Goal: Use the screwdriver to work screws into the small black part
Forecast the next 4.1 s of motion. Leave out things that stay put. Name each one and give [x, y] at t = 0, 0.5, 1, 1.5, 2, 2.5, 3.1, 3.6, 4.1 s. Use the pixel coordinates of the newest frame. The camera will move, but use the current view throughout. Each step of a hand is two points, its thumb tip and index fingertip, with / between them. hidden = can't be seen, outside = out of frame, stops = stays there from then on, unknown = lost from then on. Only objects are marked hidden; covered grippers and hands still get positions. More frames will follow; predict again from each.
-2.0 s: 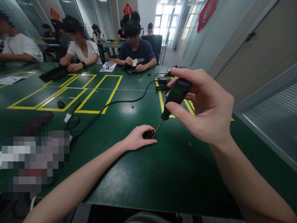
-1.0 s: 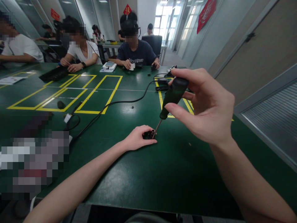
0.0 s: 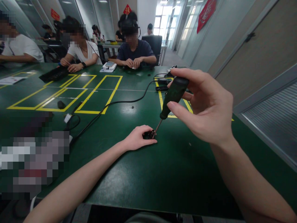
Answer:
screwdriver with dark green and black handle: [169, 103] [172, 103] [172, 103] [170, 104] [181, 101] [176, 102] [171, 105] stops
right hand: [166, 104]/[167, 75] [168, 103]/[172, 71] [168, 104]/[168, 72] [161, 110]/[165, 70] [180, 98]/[193, 52] [175, 103]/[185, 58] [170, 109]/[171, 68] [166, 106]/[173, 64] [170, 106]/[169, 72]

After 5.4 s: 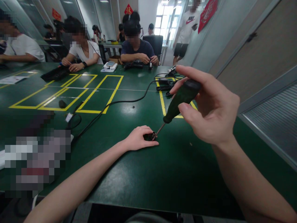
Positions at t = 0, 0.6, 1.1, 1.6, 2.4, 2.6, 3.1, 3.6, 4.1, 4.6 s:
screwdriver with dark green and black handle: [175, 106] [173, 105] [183, 102] [179, 100] [176, 101] [175, 100] [177, 100] [191, 97] [182, 101] [181, 102]
left hand: [159, 145]/[155, 140] [159, 145]/[156, 140] [158, 145]/[157, 138] [157, 145]/[157, 139] [158, 145]/[157, 141] [158, 145]/[156, 140] [158, 145]/[156, 140] [152, 143]/[158, 139] [153, 143]/[158, 139] [156, 145]/[158, 140]
right hand: [172, 107]/[173, 67] [169, 106]/[178, 79] [181, 96]/[194, 63] [176, 94]/[185, 67] [174, 96]/[179, 72] [166, 99]/[177, 73] [169, 95]/[182, 74] [187, 82]/[200, 72] [173, 92]/[190, 77] [172, 98]/[185, 76]

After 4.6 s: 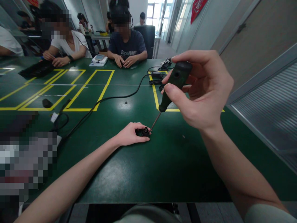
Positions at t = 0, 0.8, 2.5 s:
screwdriver with dark green and black handle: [168, 94] [180, 93] [188, 91]
left hand: [149, 141]/[151, 135] [148, 139]/[147, 131] [150, 134]/[152, 127]
right hand: [158, 90]/[171, 65] [175, 80]/[183, 55] [185, 77]/[199, 50]

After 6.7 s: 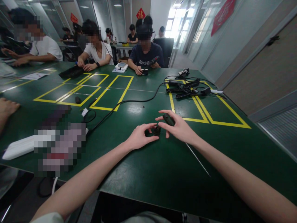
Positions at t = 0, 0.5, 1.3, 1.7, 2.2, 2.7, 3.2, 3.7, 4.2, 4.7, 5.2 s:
screwdriver with dark green and black handle: [172, 123] [205, 95] [174, 107] [177, 104] [177, 104] [177, 107] [180, 107] [176, 103] [178, 103] [178, 101] [178, 106]
left hand: [158, 138]/[157, 126] [160, 142]/[158, 131] [159, 139]/[159, 134] stops
right hand: [156, 124]/[159, 114] [234, 40]/[210, 66] [171, 87]/[167, 93] [162, 102]/[177, 77] [173, 103]/[171, 72] [175, 106]/[175, 93] [157, 107]/[176, 93] [173, 94]/[169, 81] [172, 92]/[173, 85] [176, 90]/[173, 79] [170, 99]/[170, 84]

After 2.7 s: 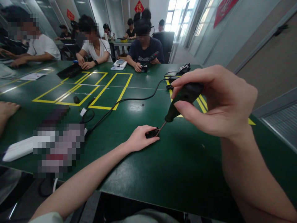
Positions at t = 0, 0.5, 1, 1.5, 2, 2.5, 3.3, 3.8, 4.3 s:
screwdriver with dark green and black handle: [176, 107] [180, 107] [175, 103] [177, 102] [177, 100] [177, 105] [180, 101] [180, 102] [181, 104]
right hand: [174, 105]/[173, 92] [154, 107]/[175, 91] [171, 92]/[167, 78] [171, 91]/[171, 82] [175, 87]/[171, 76] [168, 98]/[168, 81] [182, 94]/[167, 75] [170, 100]/[164, 81] [164, 105]/[167, 84]

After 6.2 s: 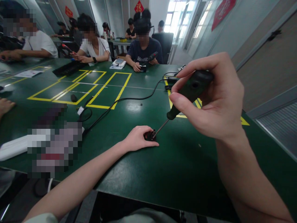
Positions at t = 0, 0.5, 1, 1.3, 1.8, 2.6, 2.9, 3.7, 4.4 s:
right hand: [169, 97]/[173, 81] [162, 104]/[172, 84] [161, 105]/[170, 85] [162, 105]/[163, 89] [163, 108]/[161, 81] [167, 105]/[168, 80] [171, 102]/[164, 72] [163, 105]/[163, 74] [173, 108]/[163, 71]

